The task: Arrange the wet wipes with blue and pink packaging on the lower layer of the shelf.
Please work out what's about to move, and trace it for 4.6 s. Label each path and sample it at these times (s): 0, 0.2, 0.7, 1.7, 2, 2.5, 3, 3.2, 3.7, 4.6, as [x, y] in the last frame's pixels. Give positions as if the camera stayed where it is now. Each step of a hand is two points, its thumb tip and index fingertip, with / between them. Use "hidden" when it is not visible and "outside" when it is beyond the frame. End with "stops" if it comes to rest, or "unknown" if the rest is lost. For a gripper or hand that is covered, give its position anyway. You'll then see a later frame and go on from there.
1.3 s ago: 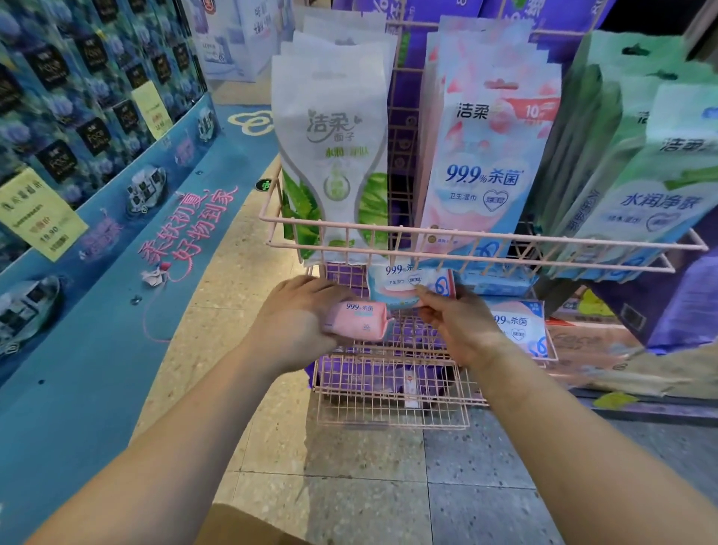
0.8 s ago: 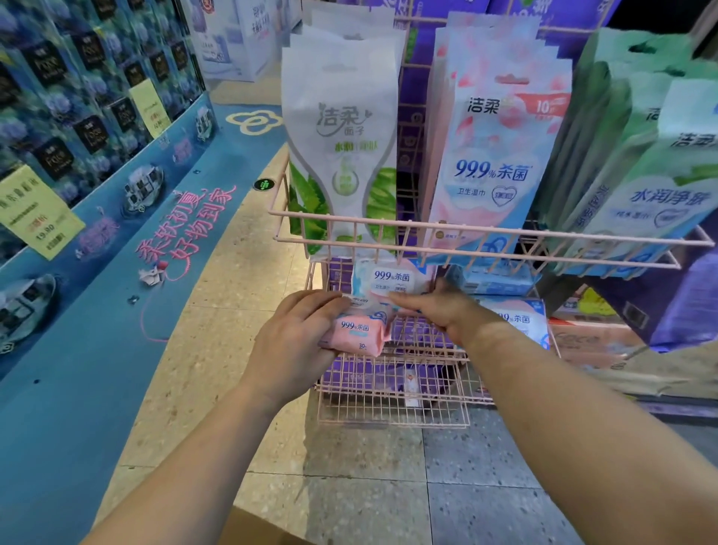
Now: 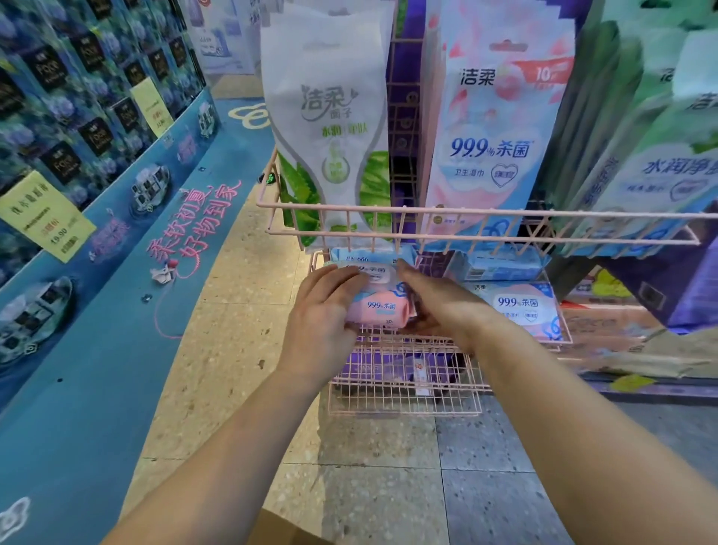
blue and pink wet wipes pack: [516, 310] [516, 310] [516, 310] [516, 310] [516, 310] [516, 310] [516, 310] [516, 310] [516, 310] [491, 309]
blue and pink wet wipes pack: [498, 265] [498, 265] [498, 265] [511, 268] [514, 268] [510, 308] [542, 345] [541, 368] [500, 282] [496, 273]
left hand: [343, 327]/[358, 280] [370, 333]/[353, 283] [366, 315]/[355, 293] [484, 287]/[470, 279] [486, 293]/[474, 266] [491, 317]/[464, 304] [527, 342]/[472, 314] [518, 381]/[472, 300] [488, 301]/[468, 281] [494, 293]/[462, 268]
right hand: [386, 264]/[390, 296] [384, 303]/[402, 282] [386, 312]/[398, 309] [534, 274]/[538, 279] [533, 274]/[539, 270] [557, 293]/[552, 307] [530, 352]/[533, 286] [546, 390]/[516, 322] [529, 305]/[536, 283] [508, 306]/[512, 303]

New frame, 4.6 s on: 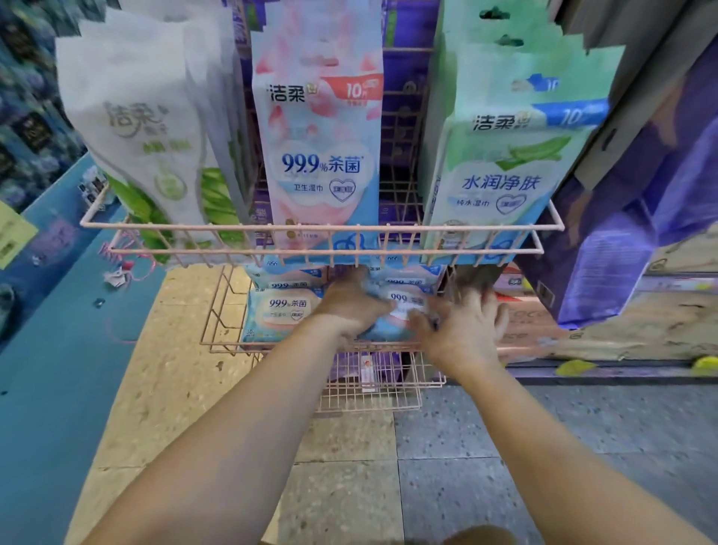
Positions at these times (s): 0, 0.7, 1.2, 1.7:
blue and pink wet wipes pack: [283, 314] [287, 316] [283, 315] [298, 315]
blue and pink wet wipes pack: [401, 311] [373, 314] [372, 313] [380, 314]
blue and pink wet wipes pack: [404, 276] [392, 272] [389, 272] [371, 271]
left hand: [398, 297]/[374, 271] [267, 291]/[237, 272] [274, 264]/[259, 269] [270, 260]/[259, 266]
right hand: [413, 309]/[423, 304] [407, 272]/[414, 273] [421, 260]/[429, 258] [394, 270]/[402, 273]

